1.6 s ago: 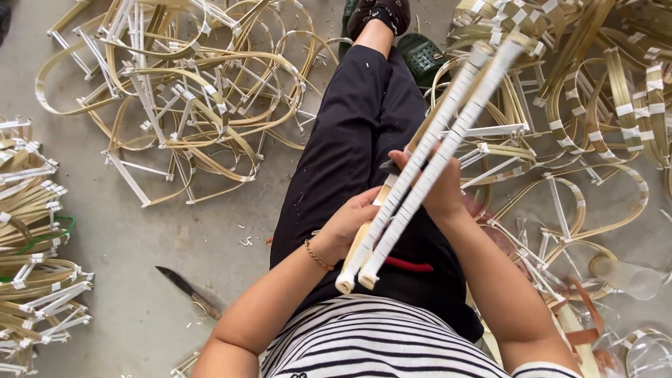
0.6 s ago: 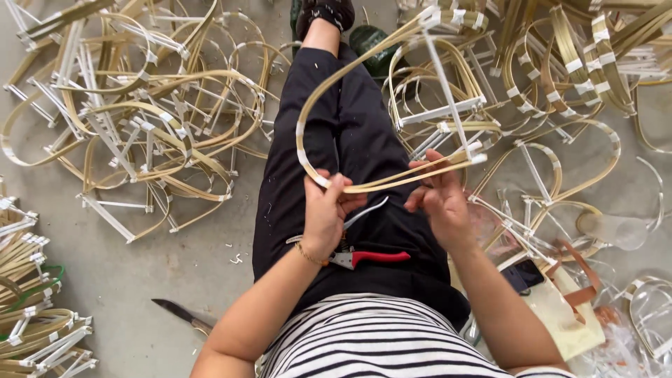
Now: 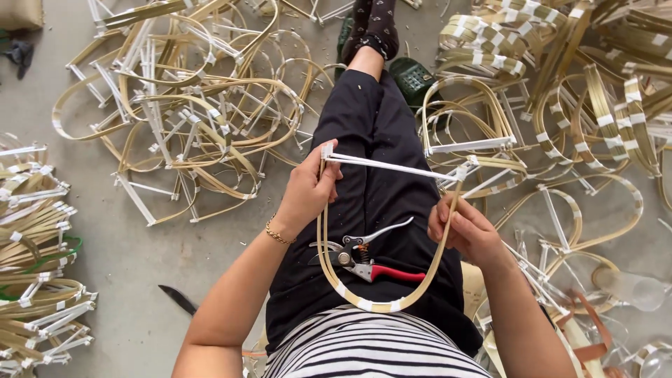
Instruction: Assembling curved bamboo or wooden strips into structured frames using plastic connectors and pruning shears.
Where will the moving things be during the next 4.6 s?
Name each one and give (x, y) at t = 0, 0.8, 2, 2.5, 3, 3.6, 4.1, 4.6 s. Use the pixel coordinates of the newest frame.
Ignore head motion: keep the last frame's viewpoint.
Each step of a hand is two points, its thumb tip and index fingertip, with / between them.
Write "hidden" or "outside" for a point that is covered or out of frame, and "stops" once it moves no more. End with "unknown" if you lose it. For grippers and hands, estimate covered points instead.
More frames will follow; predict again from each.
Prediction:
red-handled pruning shears: (364, 260) (364, 260) (364, 260) (364, 260) (382, 268) (408, 246) (403, 245) (376, 240)
curved bamboo frame with white crossbar: (388, 226) (347, 220) (322, 258) (326, 244) (294, 275) (324, 312) (325, 305) (190, 130)
left hand: (337, 168)/(338, 144) (308, 159)/(316, 135) (373, 278)/(371, 263) (372, 248)/(367, 217) (317, 164)/(334, 143) (368, 214)/(382, 212) (365, 222)/(378, 222) (198, 145)/(206, 141)
right hand: (457, 215)/(447, 220) (428, 228)/(417, 214) (397, 264)/(406, 282) (415, 232)/(401, 246) (421, 277)/(414, 239) (423, 292)/(413, 227) (413, 276)/(406, 234) (393, 270)/(381, 225)

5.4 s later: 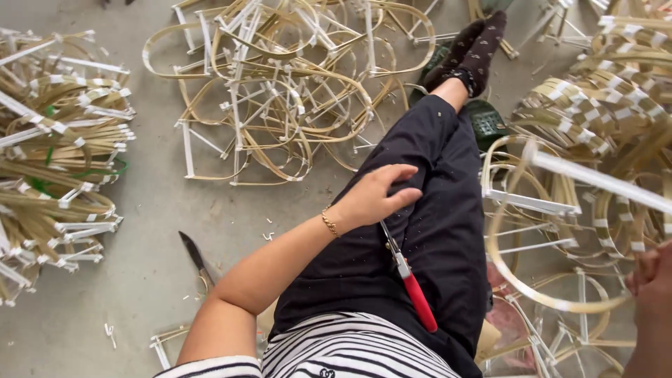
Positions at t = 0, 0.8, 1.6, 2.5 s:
curved bamboo frame with white crossbar: hidden (489, 178) (491, 158) (426, 130)
left hand: (414, 193)/(414, 171) (430, 173)/(440, 165) (414, 179)/(418, 166) (386, 187)/(392, 175)

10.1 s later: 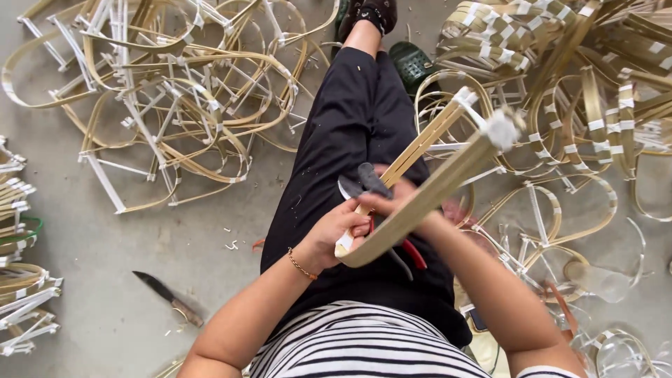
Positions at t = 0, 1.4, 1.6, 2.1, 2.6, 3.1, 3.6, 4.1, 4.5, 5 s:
dark gray cloth: (368, 183) (445, 181) (388, 177) (396, 194) (374, 165) (389, 161) (403, 145) (432, 115) (426, 120) (431, 161)
curved bamboo frame with white crossbar: (425, 173) (399, 149) (422, 153) (400, 135) (421, 132) (447, 156) (453, 145) (406, 115) (420, 120) (423, 119)
left hand: (368, 218)/(379, 196) (364, 212)/(377, 186) (370, 212)/(382, 192) (358, 201)/(369, 179) (373, 193)/(379, 187) (362, 211)/(373, 191) (367, 212)/(382, 189) (351, 183)/(362, 162) stops
right hand: (369, 190)/(372, 166) (431, 170)/(439, 144) (373, 188)/(385, 156) (400, 172)/(399, 161) (380, 183)/(381, 179) (393, 148)/(397, 136) (385, 156)/(390, 137) (435, 127)/(441, 100) (432, 139)/(437, 115) (454, 135)/(445, 114)

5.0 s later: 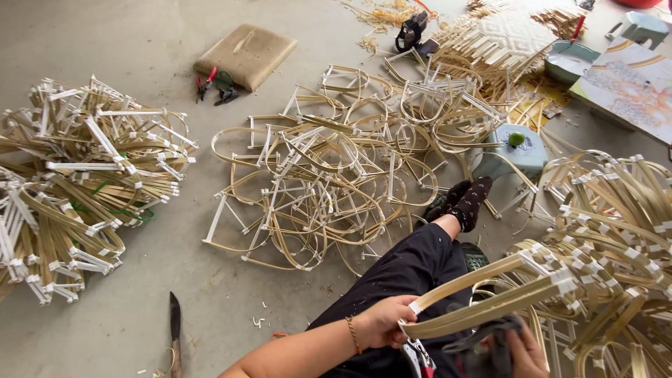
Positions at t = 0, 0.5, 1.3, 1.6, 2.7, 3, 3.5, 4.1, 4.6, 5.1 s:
dark gray cloth: (485, 344) (461, 311) (505, 301) (443, 315) (481, 321) (435, 324) (450, 318) outside hidden hidden
curved bamboo frame with white crossbar: (491, 294) (518, 319) (515, 325) (506, 311) (494, 351) (501, 347) outside (415, 264) (443, 348) (431, 359)
left hand: (414, 322)/(430, 307) (423, 338)/(437, 326) (424, 353)/(441, 344) (427, 353)/(440, 345) (411, 362)/(429, 352) (420, 355)/(429, 350) (419, 349)/(431, 334) (391, 304)/(389, 293) (395, 310)/(394, 280) (396, 289)/(401, 269)
right hand: (512, 328)/(507, 308) (480, 296)/(491, 294) (505, 297)/(510, 291) (454, 316)/(472, 303) (474, 312)/(494, 296) (426, 335)/(434, 322) (442, 323)/(455, 320) outside outside/(464, 373) outside

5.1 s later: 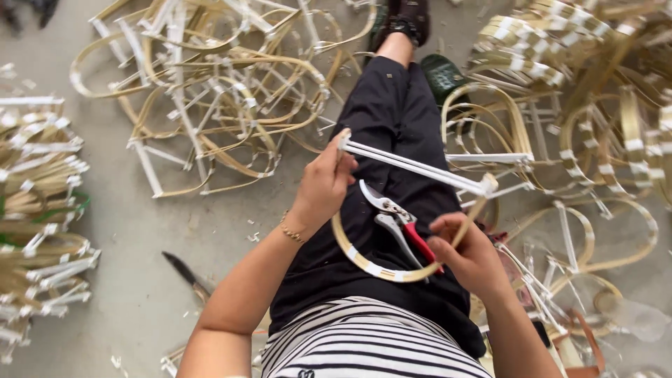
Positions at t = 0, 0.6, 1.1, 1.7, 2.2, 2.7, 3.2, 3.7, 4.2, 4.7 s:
red-handled pruning shears: (401, 223) (406, 221) (444, 211) (414, 199) (452, 179) stops
curved bamboo frame with white crossbar: (404, 210) (294, 208) (278, 229) hidden hidden hidden hidden hidden hidden hidden
curved bamboo frame with white crossbar: hidden hidden hidden hidden (531, 146) (495, 173) (421, 190) (469, 142) (520, 169) (427, 191)
curved bamboo frame with white crossbar: (483, 124) (483, 124) (483, 124) (483, 124) (552, 129) (533, 123) (558, 121) (516, 118) stops
left hand: (348, 156)/(348, 129) (326, 131)/(344, 132) (319, 151)/(337, 157) (307, 151)/(301, 133) (368, 160)/(366, 131) (459, 176)/(456, 122) (363, 124)/(372, 106) (367, 101)/(365, 77) (402, 167)/(424, 131) (365, 178)/(364, 153)
right hand: (432, 242)/(433, 229) (399, 257)/(429, 210) (455, 239)/(456, 217) (426, 191)/(420, 182) (528, 146)/(532, 147) (568, 145)/(562, 162) (639, 130)/(608, 150) (461, 198)/(467, 182) (467, 193)/(461, 182) (472, 196)/(460, 186)

